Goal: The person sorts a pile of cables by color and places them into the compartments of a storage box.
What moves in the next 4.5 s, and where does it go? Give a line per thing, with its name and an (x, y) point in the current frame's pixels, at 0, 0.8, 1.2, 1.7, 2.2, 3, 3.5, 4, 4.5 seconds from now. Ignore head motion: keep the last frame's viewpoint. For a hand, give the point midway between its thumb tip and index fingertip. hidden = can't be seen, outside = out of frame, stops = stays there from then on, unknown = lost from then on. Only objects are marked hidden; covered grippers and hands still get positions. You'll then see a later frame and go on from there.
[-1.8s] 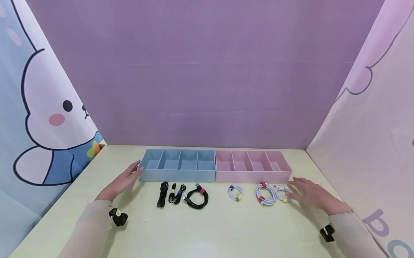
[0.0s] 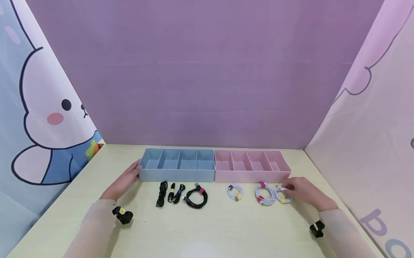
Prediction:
small white coiled cable with yellow tie: (283, 195) (283, 194) (283, 193) (282, 191) (276, 189) (269, 184) (264, 180) (261, 179) (254, 176)
right hand: (282, 192) (284, 191) (285, 189) (282, 186) (277, 185) (269, 180) (264, 179) (260, 177) (254, 174)

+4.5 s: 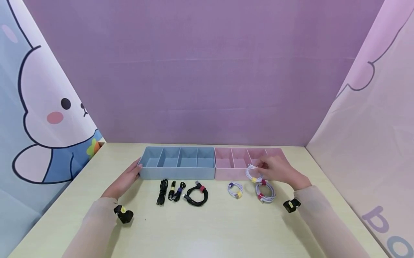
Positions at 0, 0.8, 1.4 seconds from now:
small white coiled cable with yellow tie: (254, 174) (243, 168) (238, 166)
right hand: (254, 172) (243, 166) (238, 163)

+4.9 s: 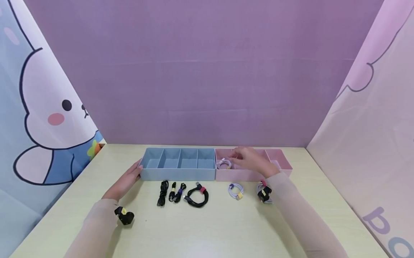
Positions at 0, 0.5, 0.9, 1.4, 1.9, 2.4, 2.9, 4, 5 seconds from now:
right hand: (229, 160) (230, 162) (234, 164) (239, 165) (245, 167) (253, 172) (261, 178) (269, 188) (269, 189)

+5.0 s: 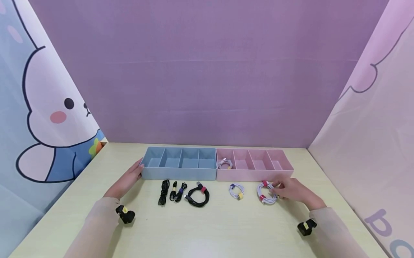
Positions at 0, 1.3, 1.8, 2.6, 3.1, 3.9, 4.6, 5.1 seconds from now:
large white coiled cable with red ties: (267, 193) (268, 192) (267, 191) (266, 189) (264, 186) (261, 181) (257, 177) (252, 172)
right hand: (270, 190) (271, 189) (271, 187) (269, 185) (267, 182) (264, 177) (260, 173) (256, 168)

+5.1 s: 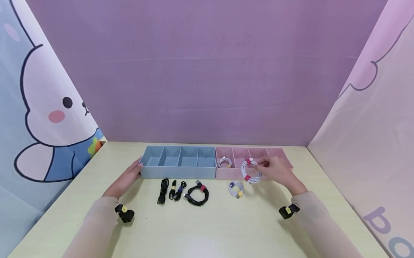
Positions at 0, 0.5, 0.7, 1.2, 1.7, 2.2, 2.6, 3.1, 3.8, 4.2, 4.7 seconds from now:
large white coiled cable with red ties: (252, 171) (247, 167) (245, 166) (241, 163) (237, 161) (233, 159) (232, 158) (229, 156) stops
right hand: (255, 167) (250, 164) (249, 163) (244, 160) (240, 159) (237, 156) (236, 155) (233, 154) (231, 151) stops

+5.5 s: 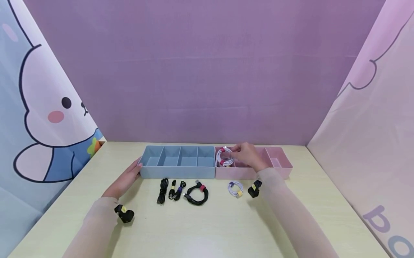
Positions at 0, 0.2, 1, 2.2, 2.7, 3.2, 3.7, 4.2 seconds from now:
right hand: (229, 153) (229, 155) (229, 152) (232, 158) (235, 161) (237, 166) (241, 175) (241, 180)

